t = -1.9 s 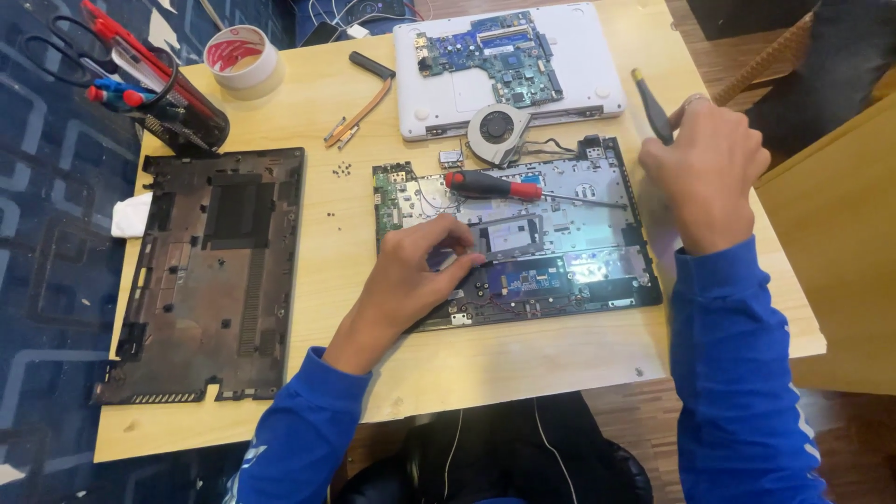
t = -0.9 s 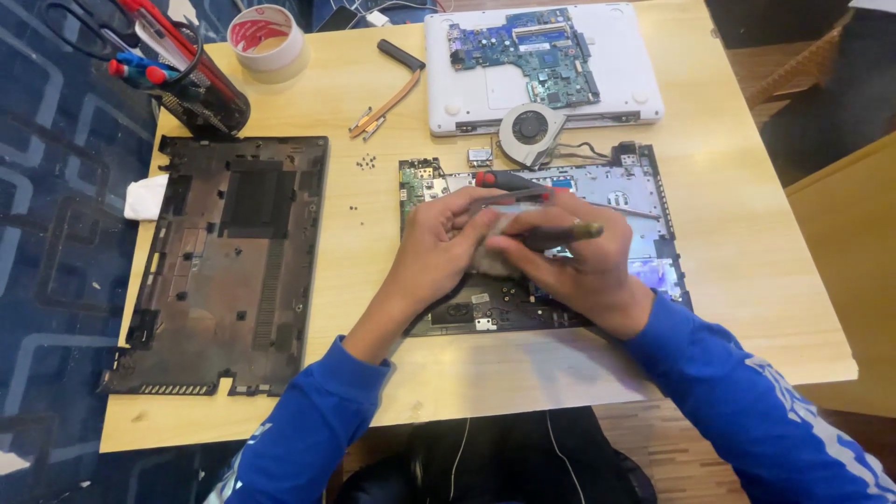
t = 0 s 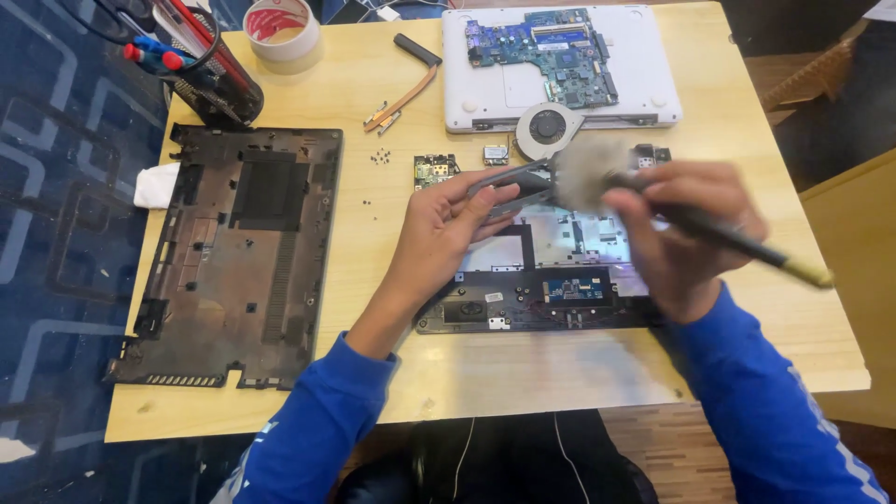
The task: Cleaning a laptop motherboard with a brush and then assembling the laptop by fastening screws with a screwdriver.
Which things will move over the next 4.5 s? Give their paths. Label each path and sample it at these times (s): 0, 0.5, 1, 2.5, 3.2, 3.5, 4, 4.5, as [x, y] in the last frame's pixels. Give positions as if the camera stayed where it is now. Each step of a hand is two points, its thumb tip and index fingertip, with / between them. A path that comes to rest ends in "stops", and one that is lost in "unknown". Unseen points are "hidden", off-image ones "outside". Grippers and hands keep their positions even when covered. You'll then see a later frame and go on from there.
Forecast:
black-handled brush with fluffy bristles: [672, 210] [694, 165] [690, 168] [751, 147] [731, 203] [761, 227] stops
silver metal bracket: [515, 185] [536, 204] [549, 229] [716, 164] [707, 137] stops
red and black screwdriver: [532, 182] [532, 182] [532, 182] [532, 182] [532, 182] [532, 182] [611, 153] [666, 141]
left hand: [495, 192]/[511, 170] [506, 234]/[536, 209] [538, 237]/[555, 238] [438, 185]/[443, 181] [331, 161]/[344, 141] [398, 172]/[405, 163] [450, 199]/[455, 194] [485, 214]/[491, 210]
right hand: [614, 196]/[656, 190] [657, 134]/[680, 140] [649, 150]/[667, 148] [708, 147]/[735, 181] [727, 169]/[766, 168] [585, 203]/[607, 155] [611, 168]/[607, 119] [678, 130]/[669, 115]

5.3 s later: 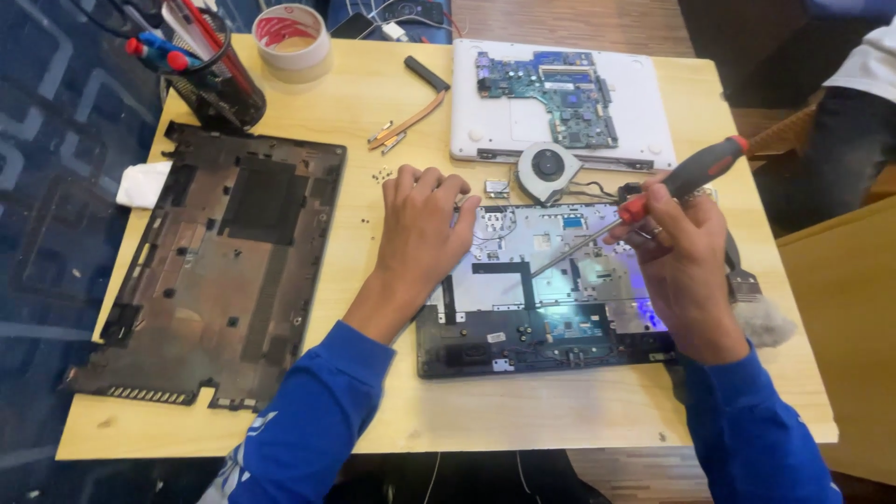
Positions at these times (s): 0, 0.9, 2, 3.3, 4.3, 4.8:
red and black screwdriver: [641, 204] [690, 191] [659, 190] [489, 202] [434, 235] [435, 227]
left hand: [475, 197]/[465, 192] [468, 207]/[474, 204] [488, 200]/[489, 196] [428, 267]/[444, 263] [423, 275]/[400, 270] [435, 277]/[435, 269]
right hand: [654, 185]/[648, 180] [705, 165]/[700, 173] [671, 166]/[669, 175] [453, 227]/[474, 179] [414, 263]/[400, 219] [419, 259]/[401, 202]

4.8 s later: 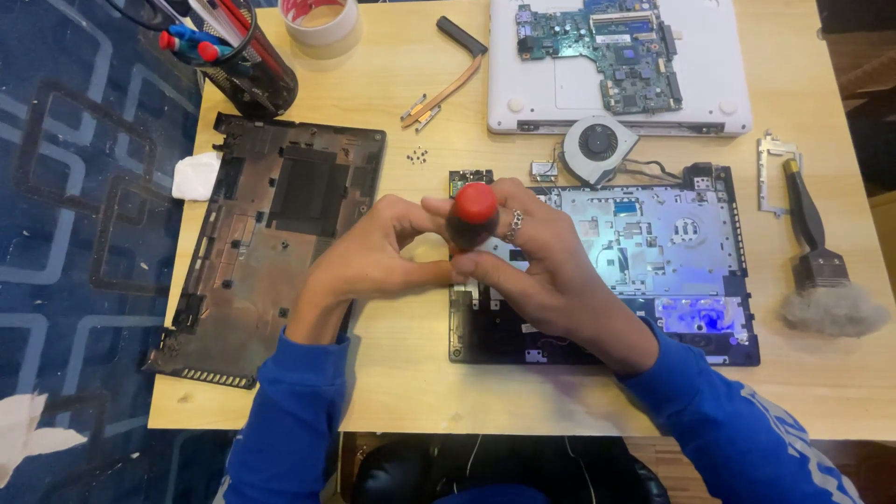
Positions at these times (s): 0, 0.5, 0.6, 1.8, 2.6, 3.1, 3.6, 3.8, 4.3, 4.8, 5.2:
red and black screwdriver: [470, 227] [436, 225] [453, 224] [474, 214] [531, 163] [585, 140] [619, 147] [629, 140] [656, 131] [630, 140] [613, 149]
left hand: [472, 274]/[472, 265] [464, 271]/[442, 268] [470, 276]/[446, 264] [468, 271]/[448, 257] [456, 255]/[459, 236] [462, 235]/[458, 241] [502, 267]/[500, 254] [506, 266]/[504, 258] [459, 206]/[452, 214] [417, 203]/[403, 202] [402, 229]/[403, 222]
right hand: [454, 260]/[434, 202] [450, 257]/[435, 246] [443, 274]/[446, 223] [449, 269]/[449, 208] [515, 198]/[513, 176] [557, 174]/[563, 139] [595, 168]/[588, 140] [608, 164]/[600, 135] [631, 150]/[626, 121] [615, 150]/[599, 132] [591, 151]/[575, 148]

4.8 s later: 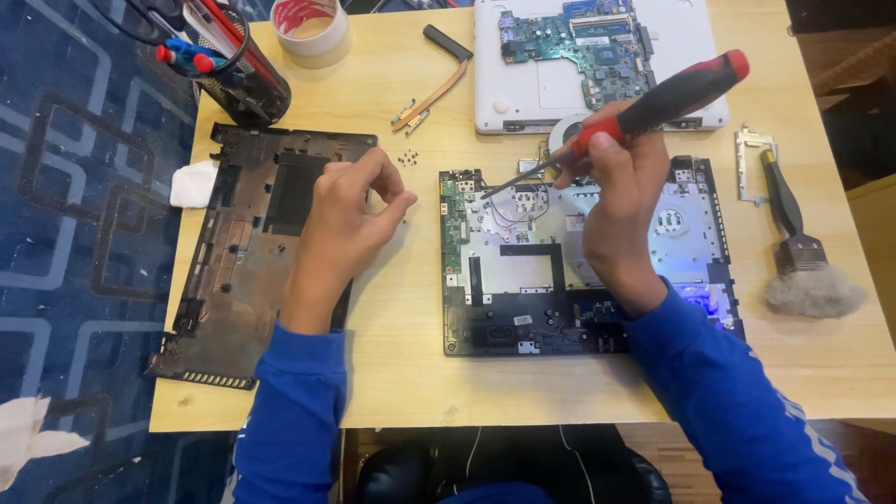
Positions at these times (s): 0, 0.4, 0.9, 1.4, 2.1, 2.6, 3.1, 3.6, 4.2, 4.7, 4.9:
red and black screwdriver: [613, 129] [598, 138] [600, 139] [596, 139] [600, 141] [596, 146] [591, 149] [563, 127] [530, 92] [528, 91] [532, 84]
black laptop bottom cover: [266, 255] [266, 255] [266, 255] [266, 255] [266, 255] [266, 255] [266, 255] [266, 255] [266, 255] [282, 253] [211, 241]
left hand: [413, 198]/[399, 197] [398, 224]/[399, 217] [391, 208]/[393, 199] [391, 212]/[391, 209] [393, 207]/[398, 200] [383, 211]/[393, 207] [399, 196]/[413, 192] [486, 141]/[491, 146] [364, 204]/[330, 179] [241, 284]/[173, 290] [186, 280]/[88, 283]
right hand: [599, 138]/[584, 123] [577, 141]/[563, 139] [578, 142]/[561, 140] [574, 146]/[560, 140] [575, 148]/[560, 146] [571, 149]/[558, 145] [556, 160]/[551, 145] [522, 142]/[527, 133] [491, 111]/[497, 98] [491, 109]/[492, 102] [495, 96]/[496, 95]

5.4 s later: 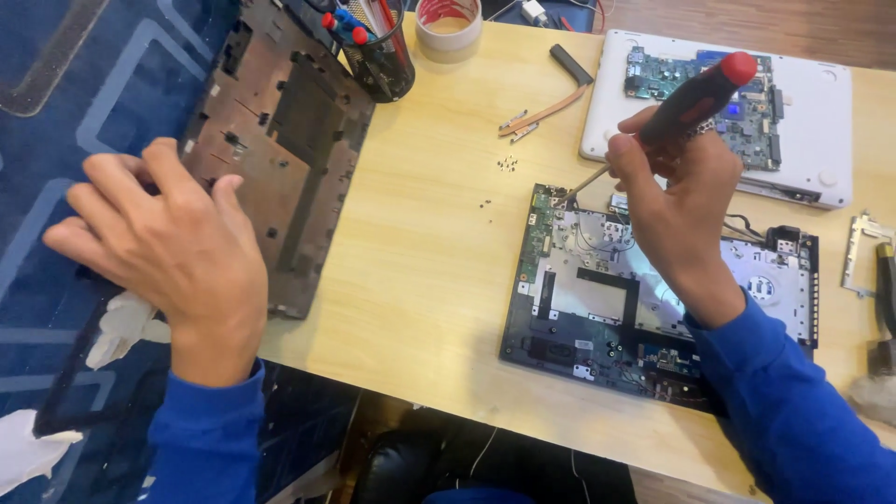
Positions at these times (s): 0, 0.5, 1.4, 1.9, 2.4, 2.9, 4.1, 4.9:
red and black screwdriver: [658, 129] [647, 128] [655, 123] [656, 125] [640, 133] [627, 137] [569, 174] [596, 157]
black laptop bottom cover: [266, 161] [256, 156] [254, 123] [256, 96] [257, 113] stops
left hand: [228, 160]/[170, 169] [213, 164]/[152, 131] [224, 121]/[152, 53] [301, 107]/[255, 68] [534, 185]/[547, 171] [541, 184]/[561, 179] [558, 223]/[540, 224] [560, 217]/[560, 216]
right hand: [616, 135]/[620, 133] [607, 139]/[607, 138] [611, 137]/[614, 134] [611, 134]/[614, 134] [596, 144]/[599, 149] [583, 156]/[589, 157] [551, 209]/[553, 153] [563, 189]/[586, 158]

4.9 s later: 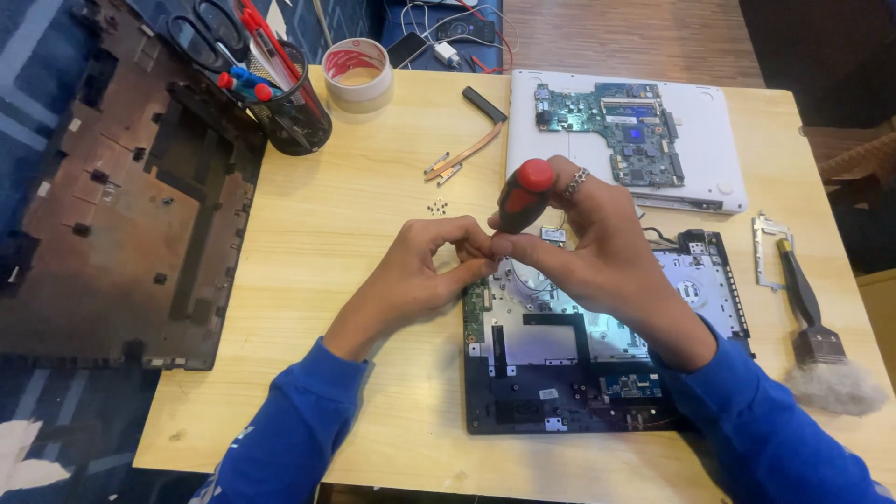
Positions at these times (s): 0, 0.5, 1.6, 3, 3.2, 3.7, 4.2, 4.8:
red and black screwdriver: [518, 207] [507, 206] [519, 222] [574, 152] [557, 175] [536, 186] [546, 194] [540, 198]
left hand: [495, 264]/[495, 263] [510, 276]/[473, 270] [501, 267]/[504, 254] [399, 233]/[390, 238] [405, 239]/[394, 246] [404, 240]/[393, 247] [395, 233]/[395, 239] [403, 239]/[399, 253]
right hand: [491, 243]/[508, 209] [477, 251]/[488, 227] [482, 271]/[472, 238] [552, 177]/[543, 152] [528, 204]/[524, 178] [511, 213]/[520, 190] [516, 212]/[533, 193] [510, 217]/[529, 207]

